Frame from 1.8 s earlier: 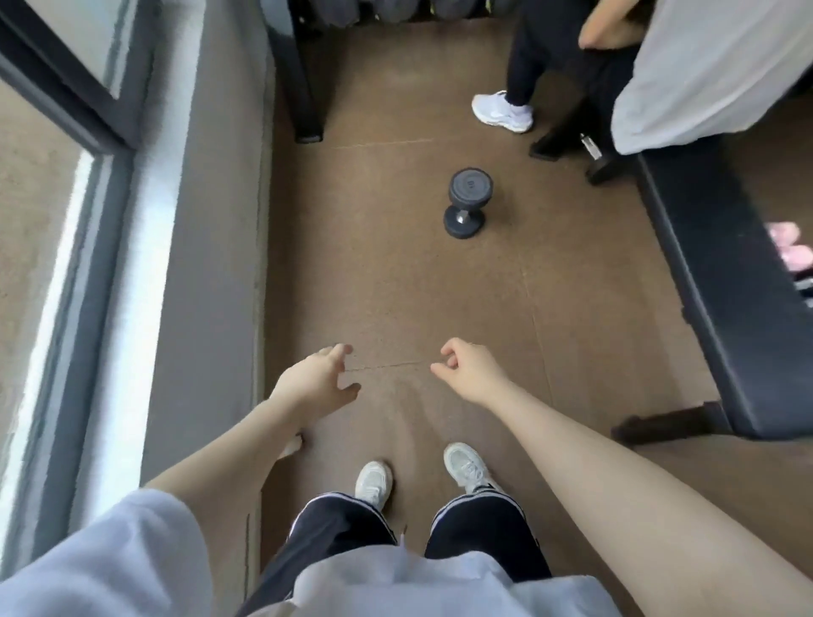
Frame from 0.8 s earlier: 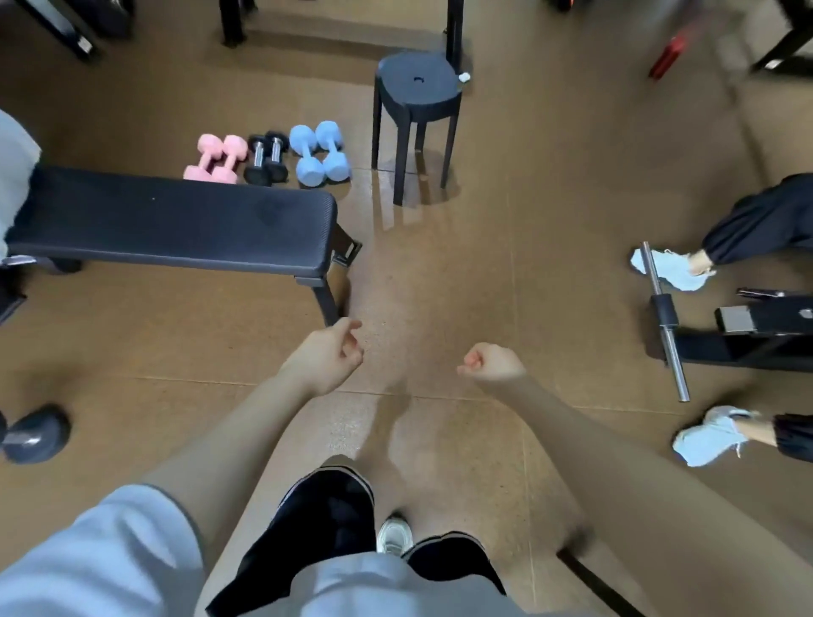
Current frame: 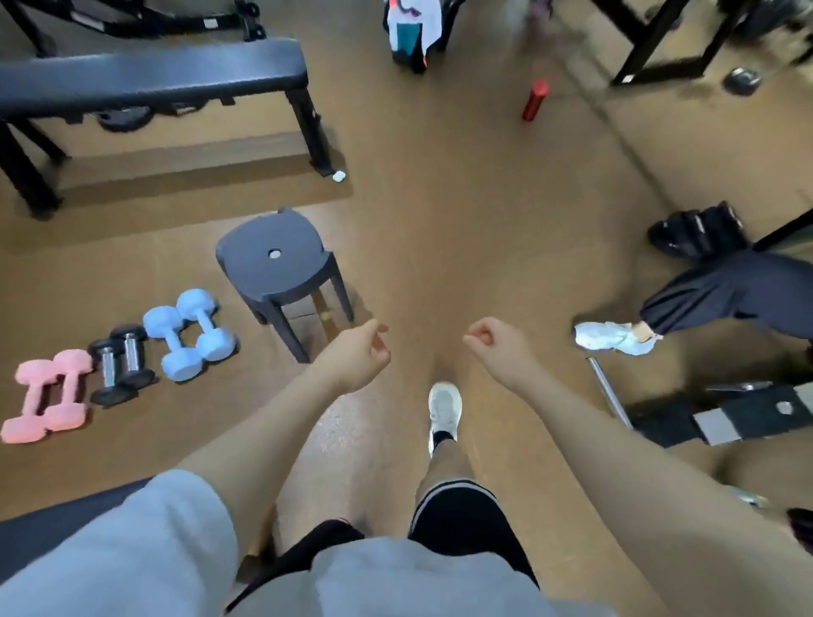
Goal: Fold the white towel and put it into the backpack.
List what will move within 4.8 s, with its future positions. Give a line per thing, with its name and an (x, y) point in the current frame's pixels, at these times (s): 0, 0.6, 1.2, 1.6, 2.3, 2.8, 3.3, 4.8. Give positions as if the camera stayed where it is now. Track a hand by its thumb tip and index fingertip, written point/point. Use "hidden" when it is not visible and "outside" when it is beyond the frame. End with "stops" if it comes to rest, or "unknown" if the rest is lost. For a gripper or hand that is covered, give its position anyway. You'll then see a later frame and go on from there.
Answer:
left hand: (388, 345)/(386, 324) (396, 112)/(393, 112) outside outside outside outside outside outside
right hand: (464, 337)/(467, 336) (469, 116)/(471, 119) outside outside outside outside outside outside

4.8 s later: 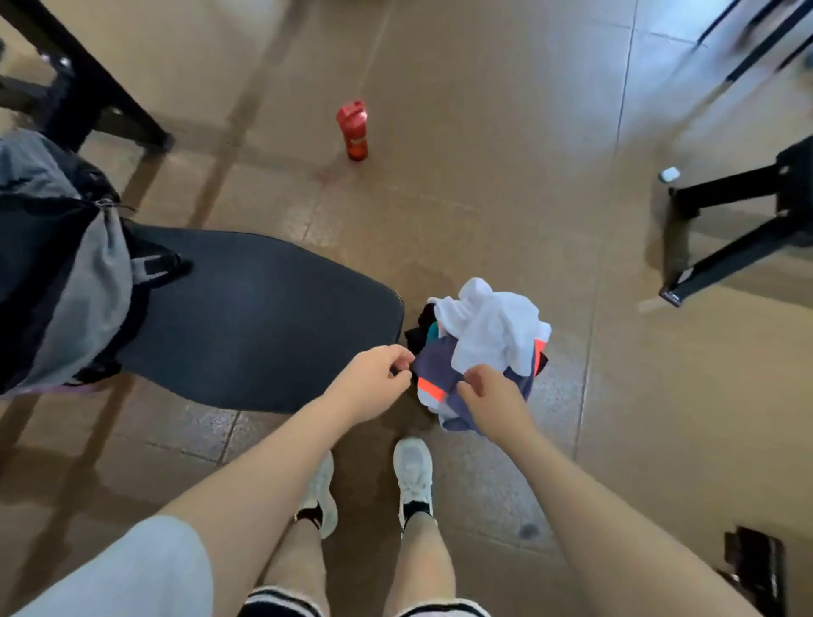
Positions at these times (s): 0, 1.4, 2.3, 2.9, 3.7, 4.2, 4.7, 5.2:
white towel: (493, 326) (450, 340) (272, 421) (232, 457) (300, 354) (274, 354) (284, 360) (226, 328)
left hand: (409, 367)/(416, 353) (458, 357)/(455, 342) (166, 453)/(148, 465) (126, 439)/(84, 459) (264, 271)/(268, 267) (185, 334)/(193, 327) (188, 362)/(181, 368) (106, 332)/(110, 318)
right hand: (464, 381)/(465, 388) (466, 320)/(458, 313) (291, 347)/(287, 354) (267, 398)/(266, 408) (346, 288)/(353, 291) (240, 284)/(246, 283) (218, 303)/(225, 302) (162, 235)/(155, 240)

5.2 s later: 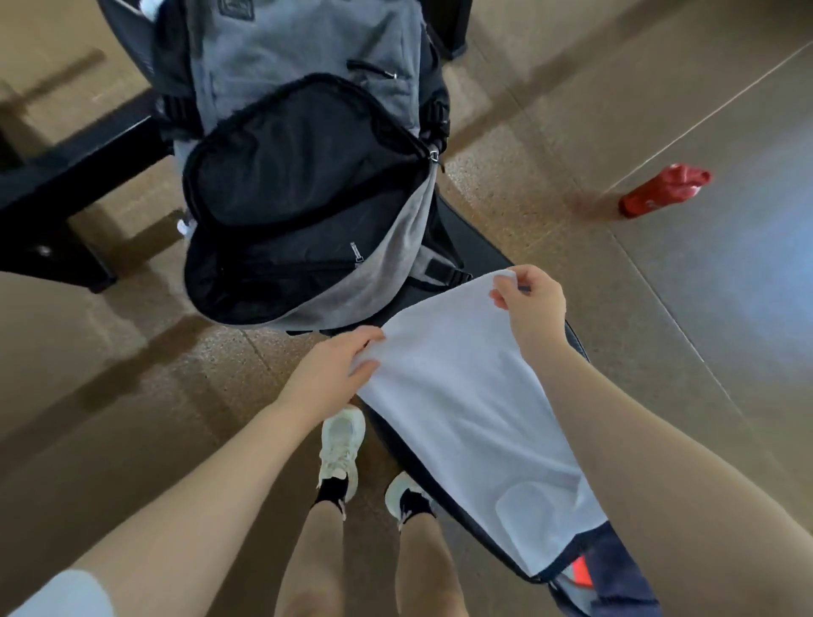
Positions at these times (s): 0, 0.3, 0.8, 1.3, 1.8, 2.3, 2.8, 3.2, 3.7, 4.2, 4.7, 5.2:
white towel: (476, 413) (429, 352) (426, 340) (430, 351) (471, 402) (494, 410) (477, 401) (477, 410) (458, 385) (494, 393) (467, 381) (462, 358)
left hand: (378, 358)/(386, 335) (329, 272)/(319, 261) (417, 395)/(429, 389) (463, 449)/(461, 418) (534, 555)/(536, 526) (568, 566)/(557, 541) (503, 498)/(476, 431) (400, 373)/(395, 340) (365, 311)/(366, 279) (375, 314)/(368, 315) (343, 295)/(339, 295) (335, 269)/(333, 271)
right hand: (501, 277)/(495, 282) (477, 219)/(467, 214) (544, 378)/(531, 372) (575, 434)/(573, 443) (665, 479)/(655, 478) (653, 485)/(664, 461) (551, 446)/(559, 403) (472, 333)/(465, 318) (430, 256)/(417, 245) (502, 247)/(488, 245) (458, 235)/(459, 231) (474, 204)/(473, 209)

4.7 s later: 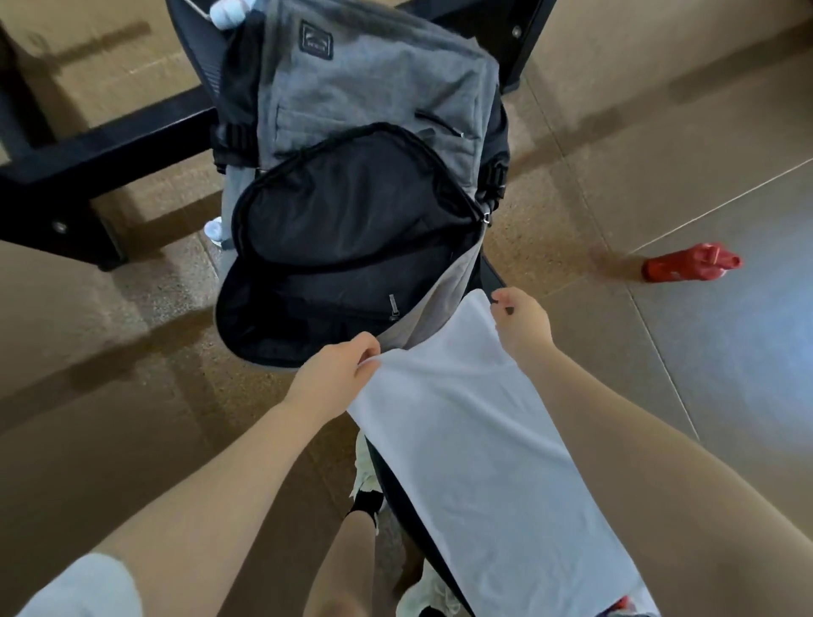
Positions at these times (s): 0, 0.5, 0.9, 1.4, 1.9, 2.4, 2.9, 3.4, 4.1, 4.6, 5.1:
white towel: (489, 464) (488, 442) (502, 451) (504, 482) (506, 482) (509, 488) (512, 493) (515, 512) (484, 483) (488, 469) (488, 471)
left hand: (377, 354)/(372, 352) (375, 331)/(372, 331) (407, 344)/(406, 343) (499, 557)/(495, 551) (499, 601)/(493, 580) (468, 590)/(466, 596) (484, 614)/outside (409, 472)/(391, 452) (441, 453)/(439, 418) (444, 477)/(418, 419) (432, 573)/(419, 551)
right hand: (499, 306)/(498, 297) (520, 277)/(517, 280) (584, 272)/(570, 283) (623, 474)/(617, 467) (626, 513)/(624, 508) (622, 517)/(621, 520) (639, 527)/(641, 518) (582, 411)/(579, 398) (479, 415)/(484, 378) (549, 430)/(560, 390) (610, 520)/(614, 500)

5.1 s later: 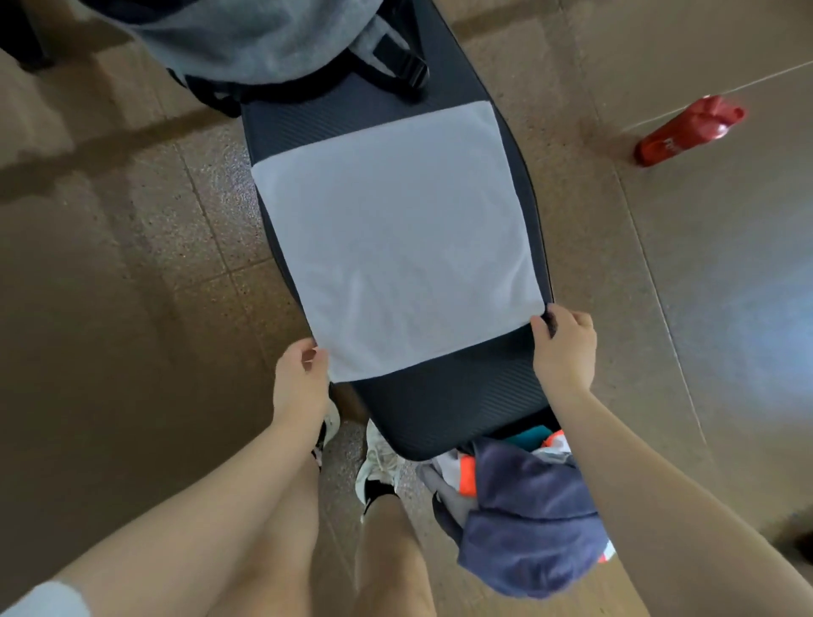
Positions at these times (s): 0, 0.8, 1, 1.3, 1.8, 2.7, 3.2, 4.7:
white towel: (400, 242) (407, 289) (404, 269) (398, 240) (391, 231) (390, 233) (385, 233) (362, 226)
left hand: (318, 344)/(311, 331) (293, 402)/(272, 387) (286, 368)/(283, 348) (268, 233)/(272, 240) (270, 177)/(275, 185) (388, 268)/(357, 190) (436, 298)/(463, 206) (319, 230)/(313, 227)
right hand: (540, 316)/(549, 305) (544, 360)/(554, 350) (539, 327)/(539, 306) (527, 216)/(519, 222) (502, 167)/(498, 175) (497, 220)/(526, 189) (487, 233)/(495, 229) (364, 232)/(390, 189)

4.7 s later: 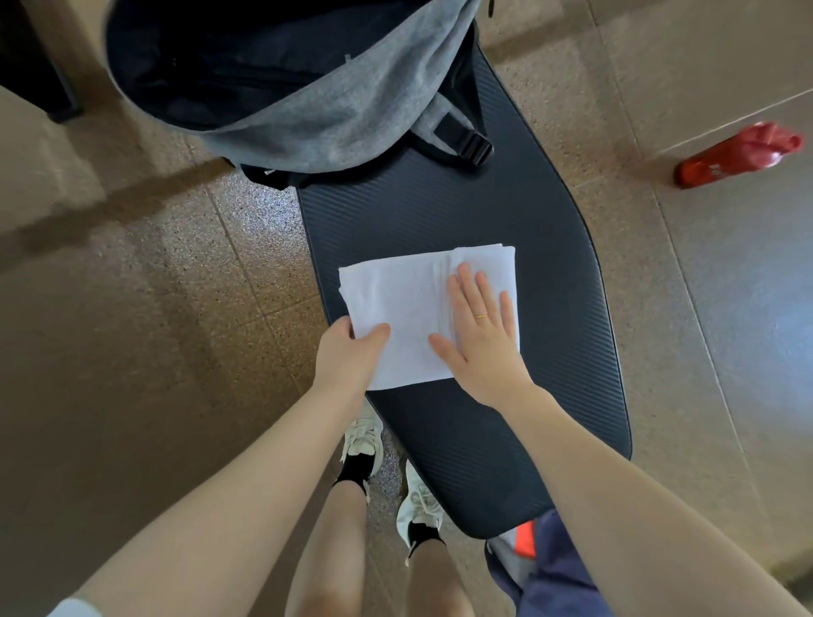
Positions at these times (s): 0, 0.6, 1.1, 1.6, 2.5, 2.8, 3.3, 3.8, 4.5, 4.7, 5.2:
white towel: (429, 315) (460, 310) (461, 311) (461, 314) (430, 439) (282, 236) outside (371, 15) outside outside outside
gray and black backpack: (299, 76) (299, 76) (299, 76) (299, 76) (299, 76) (299, 76) (299, 76) outside outside outside outside
left hand: (385, 320)/(378, 317) (492, 304)/(481, 282) (490, 369)/(472, 268) (456, 378)/(448, 312) (379, 344)/(376, 299) (146, 0)/outside outside outside outside outside outside
right hand: (436, 329)/(455, 272) (494, 352)/(500, 301) (472, 382)/(471, 326) (520, 369)/(486, 327) (575, 293)/(443, 322) (312, 67)/(301, 10) outside outside outside outside outside

